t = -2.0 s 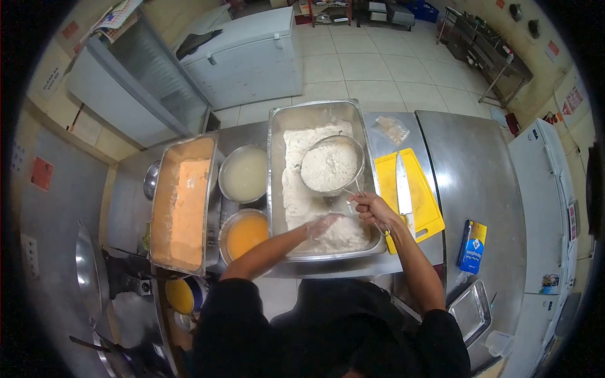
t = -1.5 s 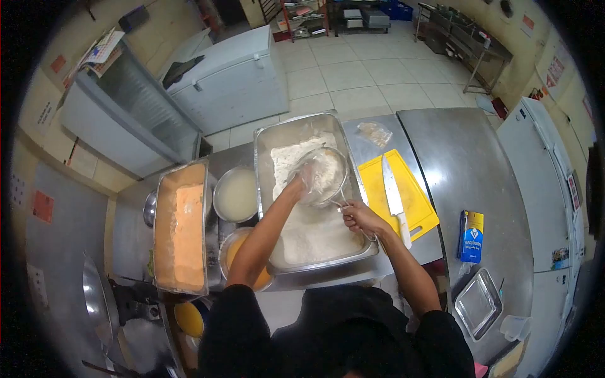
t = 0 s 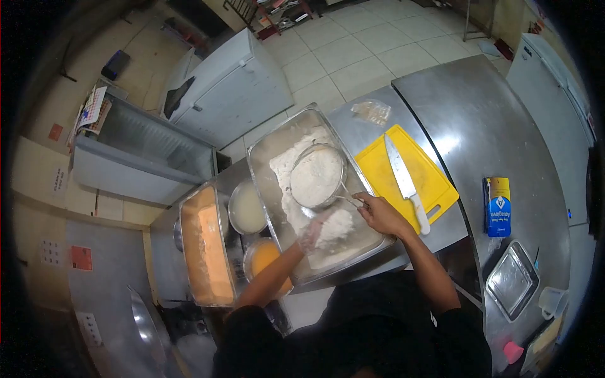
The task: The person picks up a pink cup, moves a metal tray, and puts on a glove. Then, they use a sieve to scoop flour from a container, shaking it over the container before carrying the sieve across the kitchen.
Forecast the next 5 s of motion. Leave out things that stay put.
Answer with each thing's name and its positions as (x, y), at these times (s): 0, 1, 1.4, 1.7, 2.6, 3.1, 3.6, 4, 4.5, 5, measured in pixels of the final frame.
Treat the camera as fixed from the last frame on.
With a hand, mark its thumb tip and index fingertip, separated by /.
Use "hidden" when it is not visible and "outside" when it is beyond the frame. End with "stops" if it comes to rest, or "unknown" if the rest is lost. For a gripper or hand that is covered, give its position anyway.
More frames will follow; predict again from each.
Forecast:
round wire mesh sieve: (318, 177) (309, 166) (302, 162) (303, 166) (315, 173) (316, 165) stops
left hand: (330, 213)/(343, 214) (342, 185)/(339, 179) (359, 206)/(358, 195) (366, 228)/(373, 223) (302, 226)/(306, 214) (319, 211)/(319, 201) (353, 237)/(362, 231) (318, 200)/(332, 198) (300, 156)/(309, 154) (334, 194)/(330, 186)
right hand: (362, 209)/(358, 198) (344, 188)/(342, 179) (337, 181)/(336, 175) (343, 192)/(343, 189) (358, 203)/(357, 197) (354, 189)/(353, 180) stops

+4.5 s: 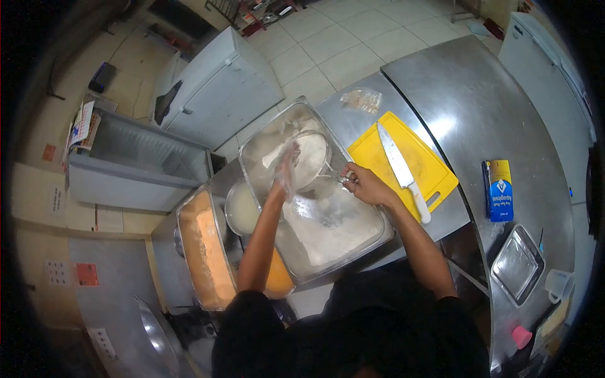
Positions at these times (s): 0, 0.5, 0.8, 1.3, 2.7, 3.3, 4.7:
round wire mesh sieve: (306, 160) (303, 159) (303, 158) (302, 159) (303, 159) (300, 160) (273, 202)
left hand: (290, 153)/(300, 150) (329, 188)/(325, 180) (354, 219)/(357, 207) (360, 215)/(368, 213) (348, 225)/(350, 212) (320, 195)/(334, 194) (291, 332)/(287, 328)
right hand: (347, 185)/(346, 176) (346, 183)/(345, 175) (346, 182)/(345, 173) (345, 183)/(345, 175) (345, 183)/(344, 176) (341, 182)/(341, 179) (310, 235)/(319, 235)

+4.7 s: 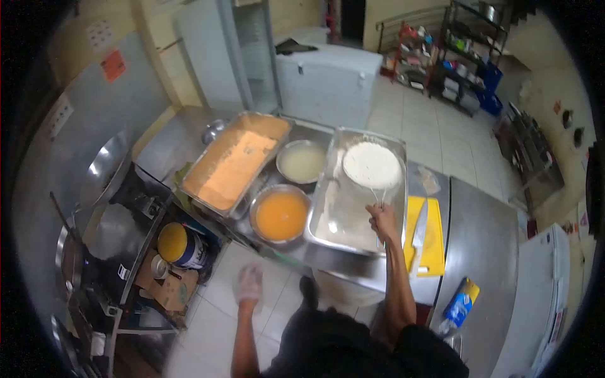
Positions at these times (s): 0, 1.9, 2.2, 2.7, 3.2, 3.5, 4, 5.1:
round wire mesh sieve: (372, 166) (386, 182) (385, 177) (382, 190) (376, 184) (381, 185) (382, 190) (391, 179)
left hand: (259, 269)/(259, 263) (264, 361)/(259, 358) (248, 352)/(252, 351) (257, 359)/(258, 357) (254, 355)/(256, 353) (257, 358)/(258, 355) (261, 357)/(260, 353) (264, 352)/(264, 348)
right hand: (368, 206)/(374, 212) (375, 210)/(383, 218) (374, 218)/(382, 224) (370, 225)/(378, 230) (362, 231)/(371, 235) (367, 225)/(375, 229) (370, 224)/(377, 229) (377, 224)/(385, 227)

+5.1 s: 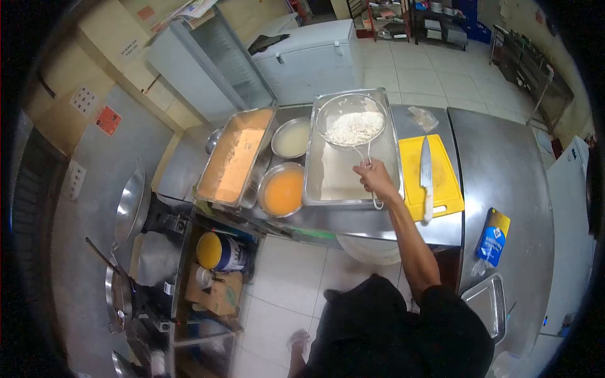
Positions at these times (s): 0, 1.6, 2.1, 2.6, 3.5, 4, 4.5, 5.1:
round wire mesh sieve: (352, 121) (345, 131) (348, 143) (342, 143) (346, 145) (348, 129) (351, 138) (348, 129)
left hand: (305, 330)/(306, 326) (295, 338)/(299, 332) (307, 342)/(305, 341) (303, 337)/(305, 334) (309, 337)/(309, 334) (303, 326)/(305, 324) (304, 331)/(303, 327) (303, 332)/(305, 328)

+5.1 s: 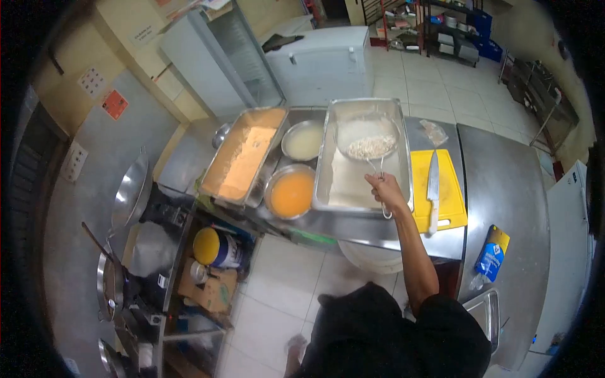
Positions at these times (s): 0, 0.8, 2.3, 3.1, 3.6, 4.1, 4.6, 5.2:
round wire mesh sieve: (368, 137) (371, 151) (361, 144) (315, 216) (181, 315) outside hidden hidden
left hand: (298, 336)/(300, 332) (303, 341)/(302, 335) (295, 349)/(295, 345) outside outside outside outside outside
right hand: (366, 172)/(376, 179) (360, 172)/(372, 180) (363, 173)/(371, 181) (314, 247)/(322, 255) (213, 340)/(218, 339) outside unknown

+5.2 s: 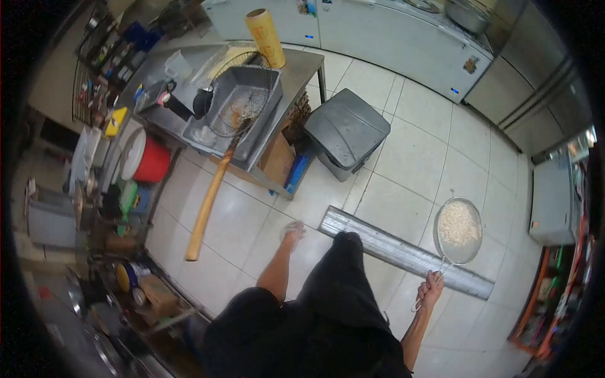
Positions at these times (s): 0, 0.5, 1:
round wire mesh sieve: (458, 231) (444, 152) (428, 111)
left hand: (300, 223)/(300, 220) (347, 165)/(349, 172) (355, 162)/(349, 168)
right hand: (431, 272)/(434, 279) (444, 192)/(452, 193) (448, 142)/(455, 141)

